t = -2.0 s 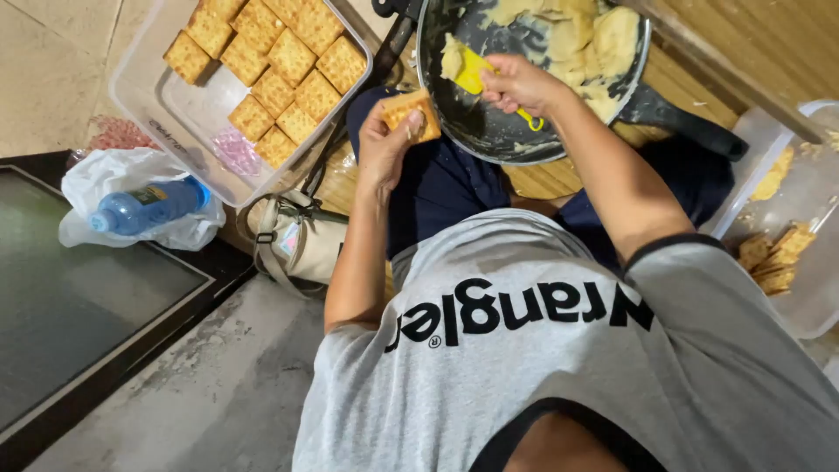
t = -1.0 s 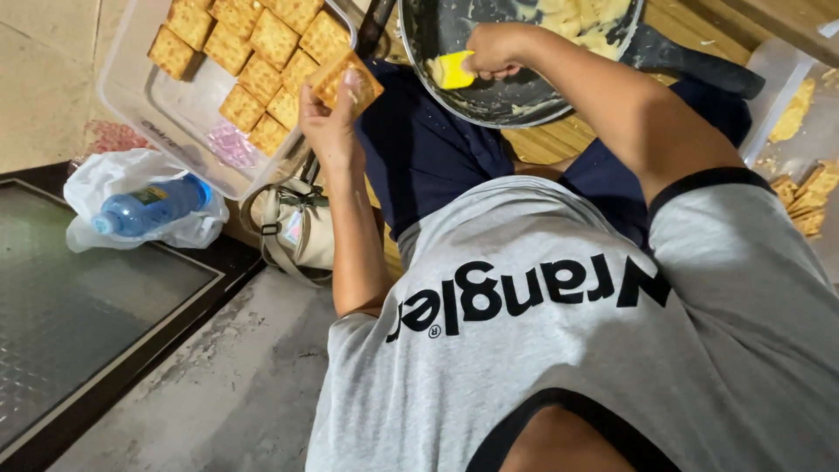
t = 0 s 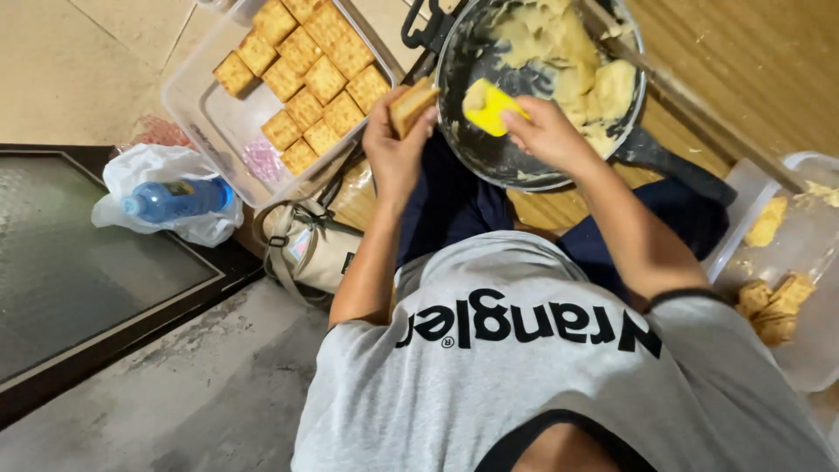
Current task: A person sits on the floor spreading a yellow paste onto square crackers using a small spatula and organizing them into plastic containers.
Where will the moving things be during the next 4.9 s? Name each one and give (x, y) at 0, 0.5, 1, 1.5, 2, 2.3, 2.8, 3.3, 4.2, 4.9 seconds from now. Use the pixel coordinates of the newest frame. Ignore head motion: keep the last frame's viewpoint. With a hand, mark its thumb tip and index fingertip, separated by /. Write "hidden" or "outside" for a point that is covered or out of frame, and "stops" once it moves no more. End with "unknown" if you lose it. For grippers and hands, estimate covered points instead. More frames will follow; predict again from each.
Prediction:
small yellow spatula: (493, 110) (512, 100) (554, 97) (532, 119) (558, 117) (571, 113) (574, 113) (562, 120) (578, 166) (609, 166)
cracker sandwich with paste filling: (413, 108) (486, 107) (477, 93) (492, 117) (509, 131) (515, 129) (513, 124) (505, 126) (499, 128) (512, 120)
left hand: (432, 116)/(407, 93) (494, 122)/(488, 81) (486, 102)/(475, 68) (510, 131)/(507, 89) (519, 135)/(523, 101) (525, 139)/(523, 105) (528, 138)/(511, 105) (517, 136)/(516, 105) (499, 131)/(495, 113) (527, 136)/(511, 110)
right hand: (507, 120)/(511, 131) (533, 145)/(530, 116) (590, 132)/(584, 126) (554, 139)/(569, 135) (576, 136)/(592, 138) (585, 134)/(599, 135) (586, 134)/(598, 136) (578, 141)/(591, 143) (589, 178)/(597, 176) (623, 184)/(632, 188)

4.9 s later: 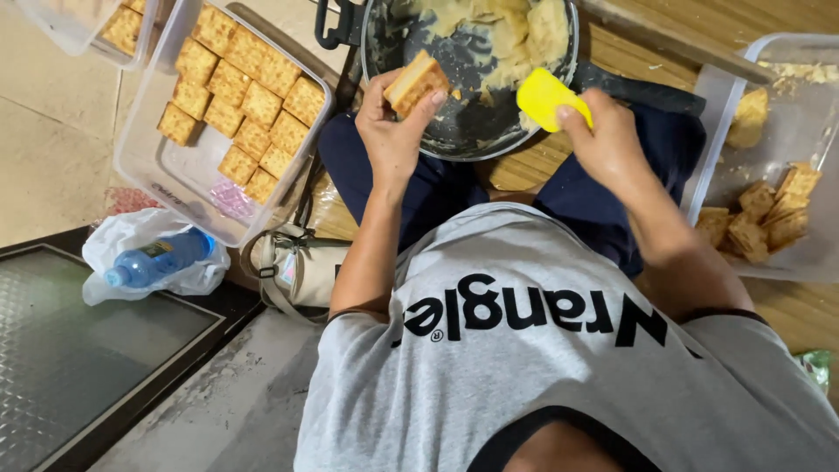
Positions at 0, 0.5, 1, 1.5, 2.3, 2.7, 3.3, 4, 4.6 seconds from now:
small yellow spatula: (551, 101) (477, 90) (474, 89) (543, 72) (488, 98) (523, 76) (584, 102) (490, 97) (567, 109)
cracker sandwich with paste filling: (417, 85) (429, 90) (435, 100) (439, 98) (448, 110) (465, 112) (440, 105) (451, 112) (440, 121)
left hand: (438, 98)/(413, 76) (441, 103)/(423, 78) (445, 111)/(432, 82) (461, 107)/(434, 86) (460, 122)/(455, 86) (471, 129)/(463, 97) (453, 118)/(439, 90) (465, 121)/(452, 93) (450, 129)/(430, 95)
right hand: (569, 116)/(581, 117) (499, 104)/(521, 99) (499, 105)/(522, 97) (557, 84)/(570, 86) (512, 112)/(528, 113) (542, 92)/(555, 93) (598, 115)/(613, 116) (510, 111)/(534, 104) (580, 119)/(593, 124)

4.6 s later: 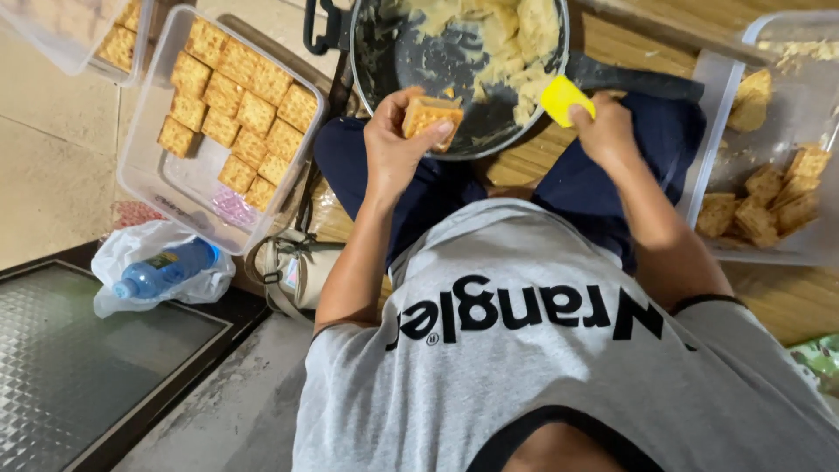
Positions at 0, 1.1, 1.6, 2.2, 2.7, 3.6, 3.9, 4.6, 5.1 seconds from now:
small yellow spatula: (565, 101) (493, 87) (557, 101) (461, 103) (456, 105) (442, 106) (454, 110) outside outside
cracker sandwich with paste filling: (433, 121) (451, 112) (428, 121) (400, 126) (165, 177) (159, 149) (189, 131) stops
square cracker coated with pale paste: hidden hidden hidden hidden hidden hidden hidden (766, 186) (742, 192)
left hand: (443, 128)/(421, 95) (461, 125)/(449, 106) (425, 119)/(413, 102) (430, 135)/(410, 110) (172, 173)/(179, 173) (153, 137)/(176, 163) (140, 135)/(108, 166) (715, 184)/(739, 174) (731, 183)/(726, 176)
right hand: (578, 111)/(592, 115) (513, 104)/(535, 96) (563, 111)/(580, 119) (477, 117)/(491, 117) (469, 114)/(484, 118) (452, 114)/(473, 114) (466, 119)/(483, 118) (825, 213)/(809, 218) outside

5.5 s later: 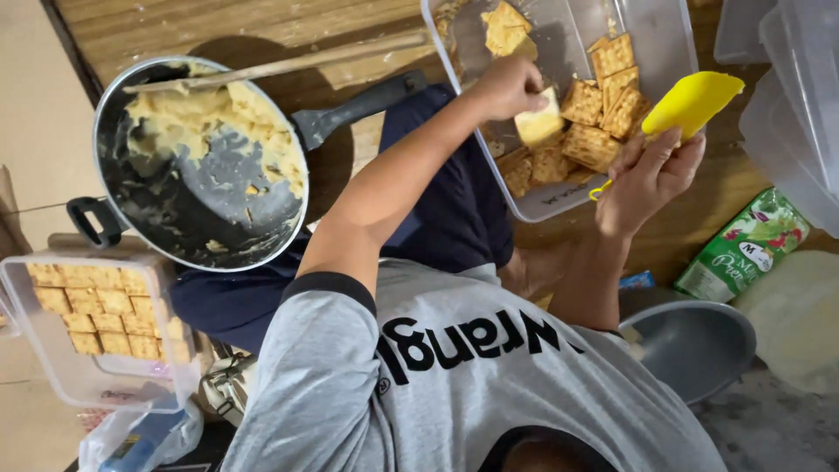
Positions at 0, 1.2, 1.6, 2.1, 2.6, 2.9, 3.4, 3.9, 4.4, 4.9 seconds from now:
small yellow spatula: (690, 106) (680, 111) (694, 84) (661, 106) (370, 110) (265, 151) (280, 134) (301, 143) (285, 196) (157, 231)
square cracker coated with pale paste: (539, 122) outside stops
square golden cracker: hidden hidden hidden hidden (297, 178) (231, 265) (242, 278) (281, 260) (249, 274) (203, 250)
left hand: (538, 104)/(523, 100) (556, 90)/(564, 76) (577, 50)/(578, 67) (575, 61)/(577, 52) (283, 205)/(280, 177) (227, 275)/(213, 260) (230, 282)/(238, 268) (272, 262)/(277, 252) (236, 278)/(247, 260) (178, 267)/(190, 244)
right hand: (677, 131)/(667, 131) (670, 135)/(665, 137) (682, 110)/(677, 114) (651, 132)/(645, 139) (388, 127)/(385, 139) (284, 156)/(289, 142) (287, 121)/(295, 114) (314, 133)/(322, 127) (288, 193)/(300, 191) (188, 247)/(190, 239)

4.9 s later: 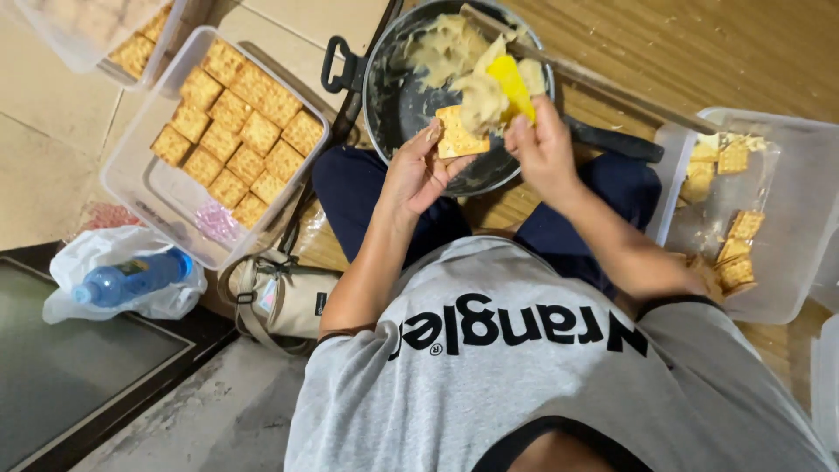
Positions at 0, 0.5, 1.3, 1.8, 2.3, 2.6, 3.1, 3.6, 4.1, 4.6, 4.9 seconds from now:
small yellow spatula: (510, 87) (492, 137) (502, 140) (511, 135) (499, 104) (464, 125) (478, 138) (499, 124) (504, 115) (487, 131) (487, 131)
square golden cracker: (461, 131) (461, 141) (451, 132) (462, 141) (443, 113) (432, 109) (449, 113) (466, 140) (433, 122) (455, 119) (455, 117)
left hand: (435, 126)/(451, 119) (432, 127)/(451, 118) (414, 117)/(435, 109) (430, 131)/(450, 123) (386, 96)/(431, 87) (393, 101)/(427, 86) (411, 103)/(439, 90) (424, 118)/(456, 113) (392, 103)/(421, 102) (419, 102)/(443, 100) (421, 101)/(442, 99)
right hand: (519, 115)/(514, 113) (510, 142)/(504, 128) (542, 136)/(540, 139) (528, 131)/(538, 140) (533, 141)/(529, 114) (497, 145)/(490, 121) (512, 149)/(504, 133) (525, 135)/(515, 122) (532, 126)/(523, 118) (634, 179)/(636, 163) (751, 238)/(759, 234)

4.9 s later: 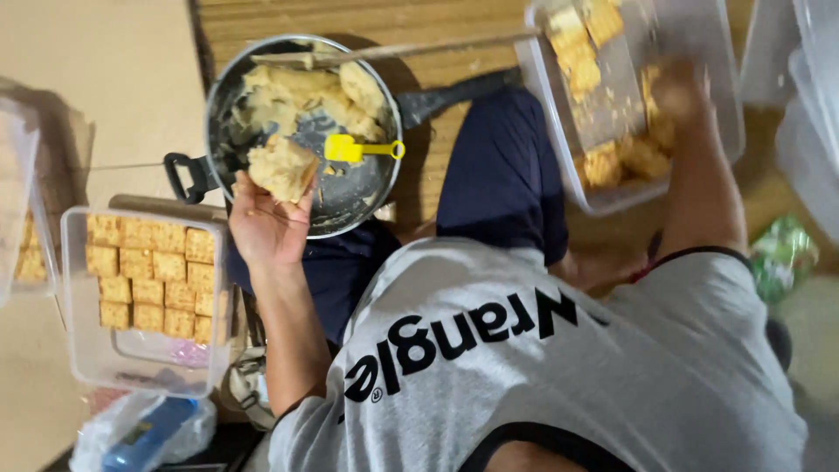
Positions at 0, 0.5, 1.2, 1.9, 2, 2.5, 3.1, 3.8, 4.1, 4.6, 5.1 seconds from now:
square golden cracker: (285, 169) (265, 186) (236, 209) (266, 192) (269, 192) (274, 194) (274, 197) (292, 208) (288, 208) (295, 212) (298, 207)
square golden cracker: hidden hidden hidden (284, 179) (289, 174) (299, 207) (290, 206) (313, 228) (311, 229) (306, 222) (308, 216)
left hand: (240, 177)/(258, 162) (219, 199)/(239, 181) (195, 228)/(208, 199) (212, 205)/(249, 173) (207, 208)/(260, 170) (311, 219)/(274, 191) (297, 215)/(274, 192) (322, 244)/(280, 208) (319, 249)/(282, 212) (310, 238)/(289, 213) (306, 234)/(291, 216)
right hand: (663, 83)/(669, 75) (661, 59)/(673, 52) (245, 142)/(243, 142) (304, 167)/(303, 157) (309, 164)/(310, 152) (310, 211)/(328, 194) (314, 213)/(307, 167) (329, 233)/(300, 192) (329, 237)/(303, 195) (335, 236)/(314, 197) (337, 217)/(321, 190)

